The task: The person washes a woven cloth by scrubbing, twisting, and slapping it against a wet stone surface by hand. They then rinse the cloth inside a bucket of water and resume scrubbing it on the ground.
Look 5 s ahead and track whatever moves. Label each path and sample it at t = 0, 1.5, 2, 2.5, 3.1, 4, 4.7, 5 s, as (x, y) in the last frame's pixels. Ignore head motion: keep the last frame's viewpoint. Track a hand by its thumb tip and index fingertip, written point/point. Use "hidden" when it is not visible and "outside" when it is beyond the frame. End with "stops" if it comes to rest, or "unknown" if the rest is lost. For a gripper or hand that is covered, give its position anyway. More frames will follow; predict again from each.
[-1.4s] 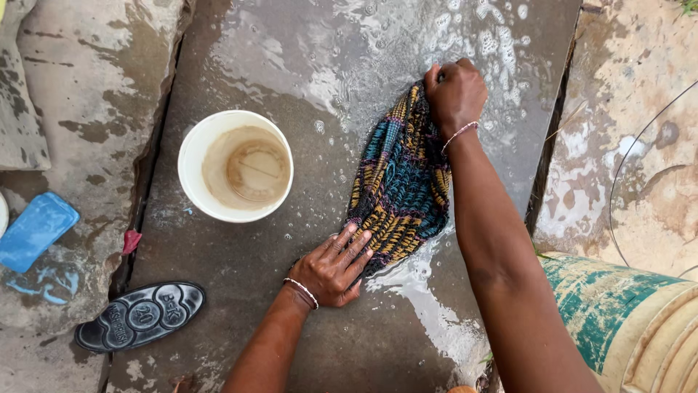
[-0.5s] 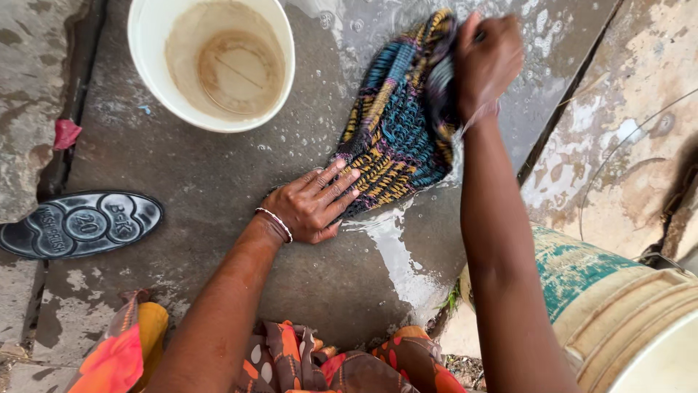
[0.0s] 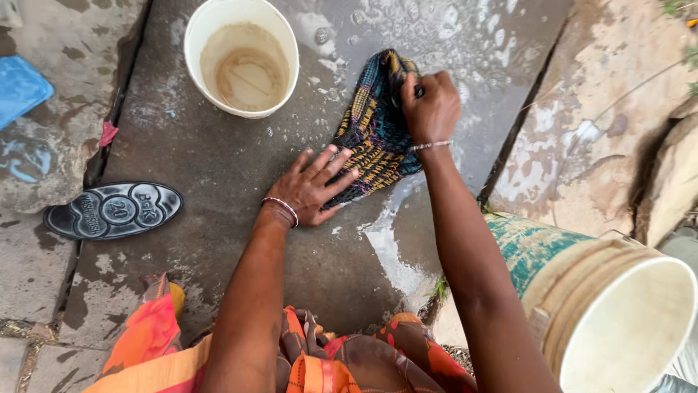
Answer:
multicolored woven cloth: (378, 129) (388, 126) (429, 106) (428, 76) (425, 36) (376, 109) (378, 114) (356, 128)
left hand: (337, 205)/(354, 171) (347, 194)/(355, 163) (346, 201)/(348, 154) (345, 208)/(333, 135) (350, 207)/(343, 140) (337, 207)/(339, 161) stops
right hand: (409, 74)/(419, 88) (434, 106)/(446, 95) (583, 54)/(621, 34) unknown

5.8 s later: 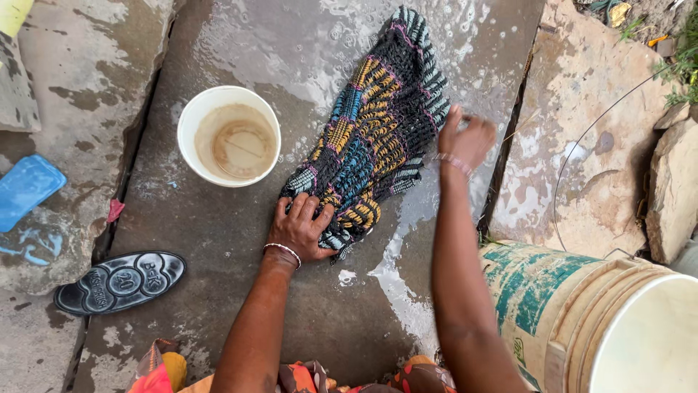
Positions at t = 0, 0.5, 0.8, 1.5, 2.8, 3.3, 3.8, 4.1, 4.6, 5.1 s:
multicolored woven cloth: (371, 136) (396, 143) (373, 124) (378, 131) (366, 133) (375, 135) (395, 163) (384, 182) (371, 187) (370, 186)
left hand: (333, 249)/(330, 204) (331, 248)/(352, 209) (328, 248)/(340, 218) (330, 245)/(338, 213) (333, 244)/(338, 213) (337, 247)/(340, 213) (352, 267)/(352, 200) (353, 257)/(334, 195) (352, 249)/(325, 206) (350, 246)/(322, 208)
right hand: (448, 103)/(459, 117) (535, 148)/(538, 156) (348, 150)/(349, 149) (459, 112)/(451, 126) (408, 114)/(410, 117) (407, 55)/(449, 49) (383, 200)/(356, 195) (447, 92)/(456, 93) (398, 96)/(400, 92) (383, 115)/(382, 110)

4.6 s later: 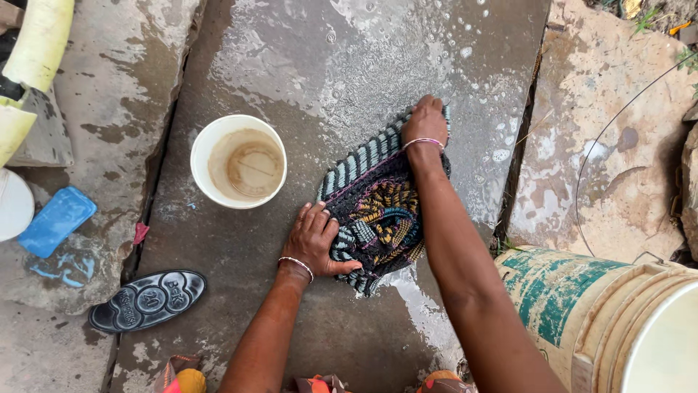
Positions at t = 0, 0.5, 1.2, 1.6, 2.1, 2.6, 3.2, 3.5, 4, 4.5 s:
left hand: (361, 265)/(334, 222) (359, 263)/(331, 225) (360, 263)/(332, 226) (358, 242)/(333, 192) (346, 155)/(326, 128) (323, 223)/(319, 196) (320, 218)/(318, 195) stops
right hand: (405, 110)/(408, 106) (391, 130)/(390, 124) (385, 144)/(378, 135) (409, 145)/(413, 144) (428, 155)/(433, 158) (418, 157)/(426, 139) (400, 138)/(400, 128) (424, 133)/(420, 121) (440, 130)/(444, 104) (429, 118)/(428, 103)

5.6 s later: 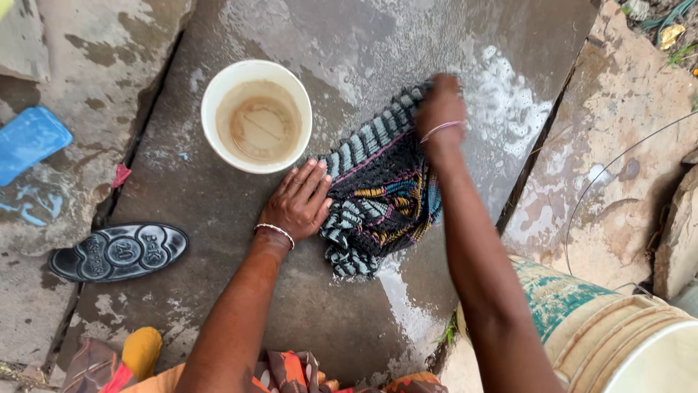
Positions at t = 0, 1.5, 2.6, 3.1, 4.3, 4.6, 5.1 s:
multicolored woven cloth: (382, 186) (440, 153) (420, 129) (414, 117) (421, 108) (412, 119) (415, 151)
left hand: (327, 199)/(326, 177) (399, 165)/(420, 134) (341, 232)/(329, 186) (339, 223)/(332, 182) (337, 223)/(331, 182) (336, 222)/(332, 186) (315, 234)/(319, 215)
right hand: (419, 110)/(424, 98) (510, 142)/(518, 137) (466, 169)/(481, 152) (433, 136)/(439, 128) (363, 172)/(362, 169) (458, 149)/(463, 142) (436, 227)/(444, 222)

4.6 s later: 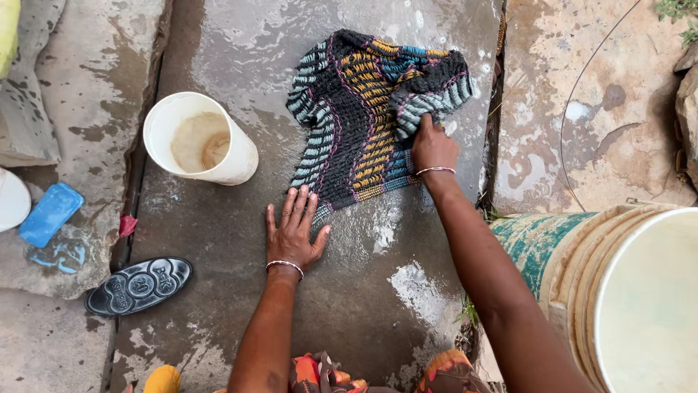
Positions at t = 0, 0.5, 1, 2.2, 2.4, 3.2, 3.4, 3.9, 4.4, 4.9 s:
multicolored woven cloth: (365, 118) (377, 144) (377, 138) (373, 145) (371, 152) (378, 157) (357, 166) (367, 143) (351, 171) (359, 176)
left hand: (326, 225)/(313, 194) (311, 241)/(311, 223) (335, 265)/(315, 227) (334, 267)/(320, 238) (332, 266)/(315, 231) (333, 267)/(315, 232) (328, 263)/(311, 229) (331, 262)/(314, 230) (330, 261)/(316, 241) (328, 260)/(313, 230)
right hand: (420, 132)/(423, 125) (423, 208)/(433, 202) (292, 159)/(293, 137) (287, 181)/(286, 168) (306, 100)/(317, 97) (272, 209)/(292, 200) (287, 126)/(301, 124) (288, 207)/(290, 198) (298, 116)/(305, 90) (305, 132)/(322, 123)

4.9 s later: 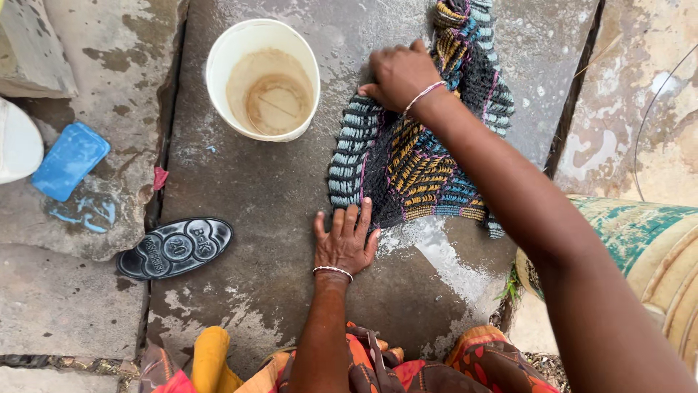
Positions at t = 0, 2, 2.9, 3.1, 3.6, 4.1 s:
multicolored woven cloth: (423, 142) (462, 65) (420, 55) (426, 87) (423, 100) (403, 93)
left hand: (377, 230)/(366, 198) (433, 56)/(456, 16) (386, 174)/(387, 163) (368, 219)/(386, 200) (371, 232)/(386, 211) (376, 228)/(390, 204)
right hand: (364, 82)/(382, 72) (494, 79)/(518, 50) (496, 93)/(501, 87) (520, 109)/(525, 107) (499, 109)/(504, 125) (454, 136)/(461, 137)

